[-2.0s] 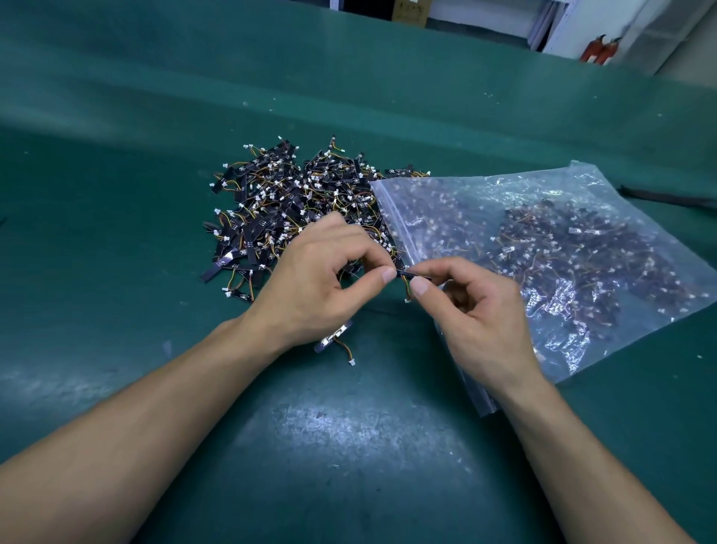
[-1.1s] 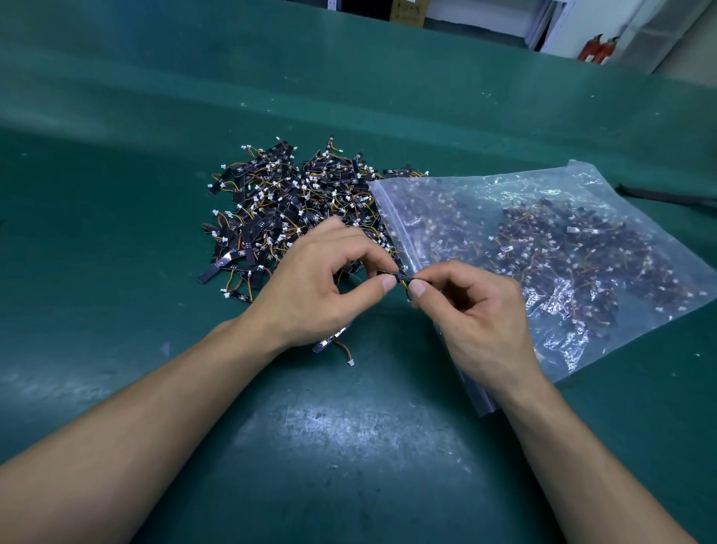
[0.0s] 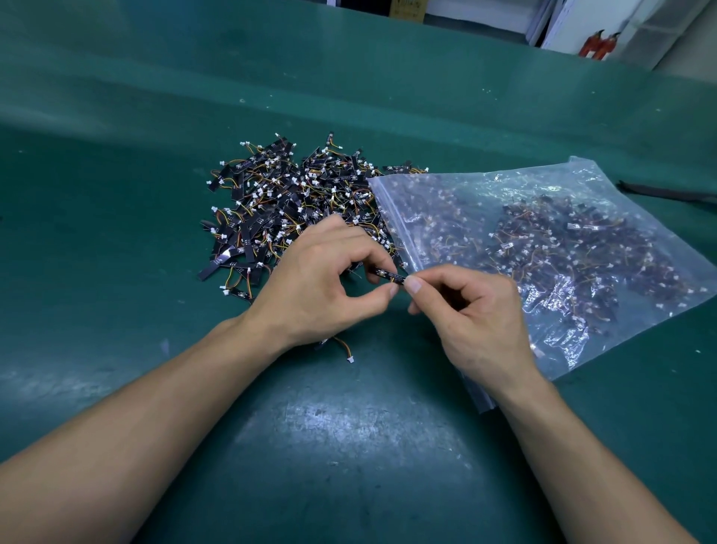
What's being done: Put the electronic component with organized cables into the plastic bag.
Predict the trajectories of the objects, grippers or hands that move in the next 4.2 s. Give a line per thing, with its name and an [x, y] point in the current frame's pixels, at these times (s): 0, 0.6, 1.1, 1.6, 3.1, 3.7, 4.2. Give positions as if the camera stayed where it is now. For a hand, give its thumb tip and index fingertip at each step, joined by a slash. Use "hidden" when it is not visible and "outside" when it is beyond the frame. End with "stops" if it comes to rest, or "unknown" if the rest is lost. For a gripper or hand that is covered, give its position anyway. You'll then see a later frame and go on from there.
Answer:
small black component with cables: [398, 278] [404, 273] [404, 272] [404, 273] [425, 272] [411, 271] [408, 272]
left hand: [391, 284]/[386, 274] [389, 270]/[383, 271] [391, 269]/[382, 268] [392, 269]/[383, 269] [399, 277]/[391, 275] stops
right hand: [409, 278]/[405, 292] [411, 276]/[411, 267] [413, 279]/[413, 266] [414, 279]/[414, 261] [406, 280]/[416, 270] stops

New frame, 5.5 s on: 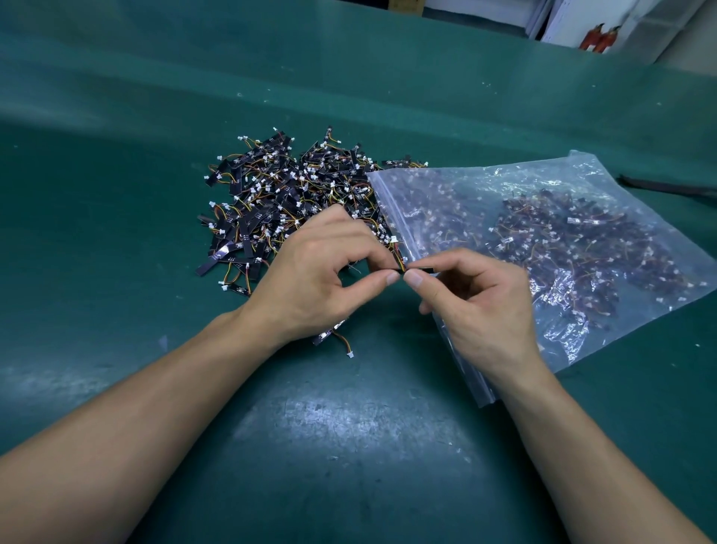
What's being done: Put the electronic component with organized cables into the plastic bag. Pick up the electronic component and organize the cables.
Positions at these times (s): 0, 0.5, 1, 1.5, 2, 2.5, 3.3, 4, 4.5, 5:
clear plastic zip bag of components: [540, 257] [540, 257] [552, 261] [576, 261] [569, 255] [541, 259] stops
small black component with cables: [407, 271] [402, 265] [397, 265] [446, 270] hidden hidden hidden hidden hidden hidden
left hand: [393, 269]/[384, 272] [387, 264]/[379, 268] [386, 269]/[373, 269] [443, 261]/[429, 258] [477, 239]/[470, 247] [361, 281]/[351, 257] [323, 197]/[321, 199] [379, 269]/[380, 266] [376, 267]/[378, 270] [384, 277]/[384, 281]
right hand: [406, 271]/[411, 266] [404, 283]/[417, 263] [451, 271]/[450, 244] [479, 237]/[514, 217] [484, 233]/[515, 213] [418, 283]/[420, 271] [416, 280]/[418, 271] [405, 279]/[406, 283] [402, 281]/[402, 284] [397, 287]/[397, 294]

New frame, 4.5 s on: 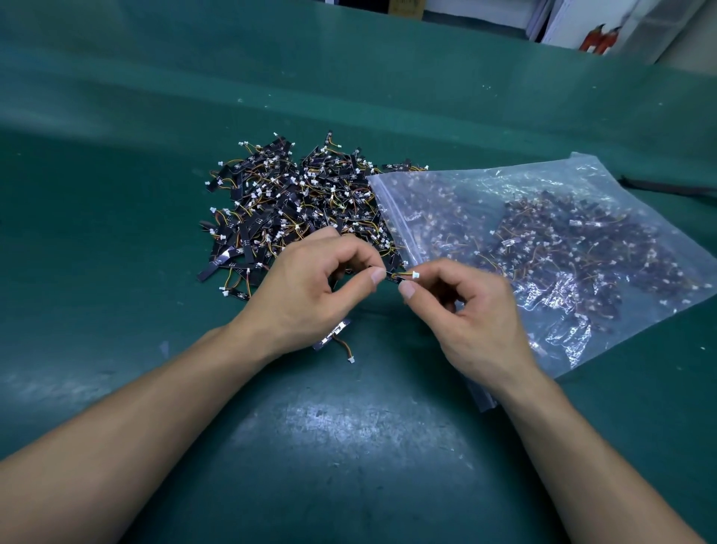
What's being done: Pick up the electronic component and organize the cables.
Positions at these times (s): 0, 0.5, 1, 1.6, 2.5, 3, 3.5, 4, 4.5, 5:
right hand: [403, 285]/[403, 289] [398, 292]/[398, 299] [404, 289]/[402, 296] [405, 288]/[401, 286] [402, 287]/[403, 283] [398, 288]/[404, 278] [399, 290]/[407, 277] [403, 287]/[404, 275] [409, 279]/[405, 286] [404, 284]/[405, 283]

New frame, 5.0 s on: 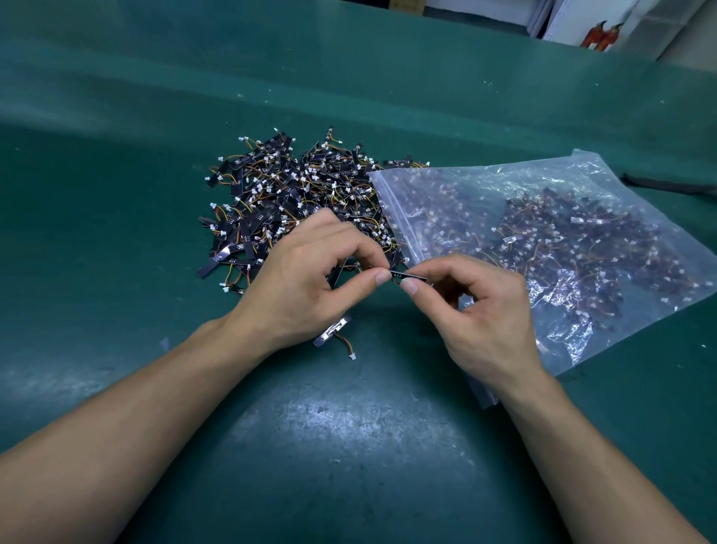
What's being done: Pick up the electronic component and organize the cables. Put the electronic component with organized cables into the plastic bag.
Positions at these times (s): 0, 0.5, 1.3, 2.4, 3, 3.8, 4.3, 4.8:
clear plastic zip bag of components: [542, 257] [542, 257] [548, 259] [572, 259] [561, 259] [544, 258] stops
small black component with cables: [403, 275] [400, 277] [384, 261] hidden hidden hidden hidden hidden
small black component with cables: hidden hidden hidden hidden hidden [351, 259] [364, 248] [381, 269]
left hand: [383, 269]/[376, 270] [386, 274]/[373, 275] [372, 259]/[366, 264] [467, 249]/[461, 251] [417, 244]/[417, 227] [345, 247]/[338, 245] [361, 241]/[353, 242] [368, 258]/[364, 257]
right hand: [406, 280]/[407, 279] [404, 285]/[407, 277] [422, 284]/[428, 259] [487, 244]/[478, 233] [460, 256]/[456, 250] [427, 280]/[428, 280] [403, 288]/[403, 297] [400, 285]/[403, 296]

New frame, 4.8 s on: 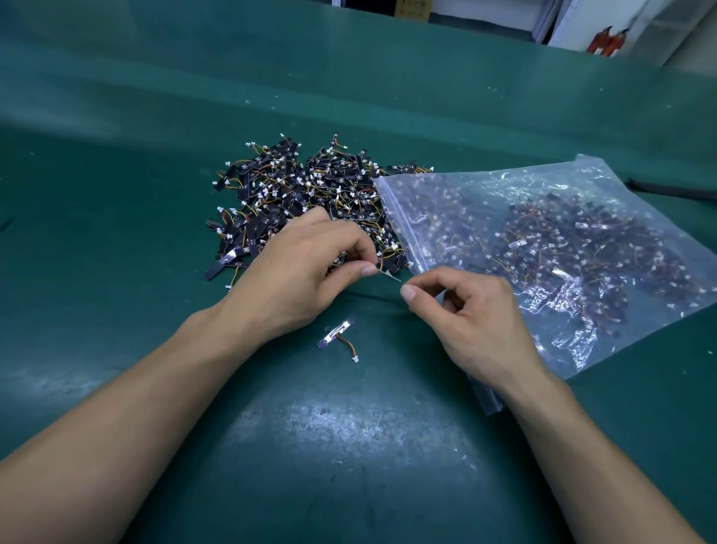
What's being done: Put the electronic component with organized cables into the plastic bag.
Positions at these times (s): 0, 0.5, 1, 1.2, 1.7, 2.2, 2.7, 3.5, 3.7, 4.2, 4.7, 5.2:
small black component with cables: [384, 273] [401, 277] stops
left hand: [372, 262]/[368, 261] [386, 273]/[384, 268] [384, 269]/[381, 272] [390, 276]/[387, 277] [388, 276]/[382, 279] [388, 276]/[380, 281] [395, 285]/[384, 286] [386, 278]/[381, 282] stops
right hand: [404, 289]/[406, 300] [407, 285]/[405, 290] [407, 288]/[405, 281] [408, 288]/[407, 293] [410, 285]/[408, 290] [407, 289]/[405, 288] [410, 287]/[408, 296] [411, 289]/[405, 286] [412, 286]/[408, 291] [413, 285]/[412, 281] [410, 287]/[411, 277] [411, 286]/[409, 284]

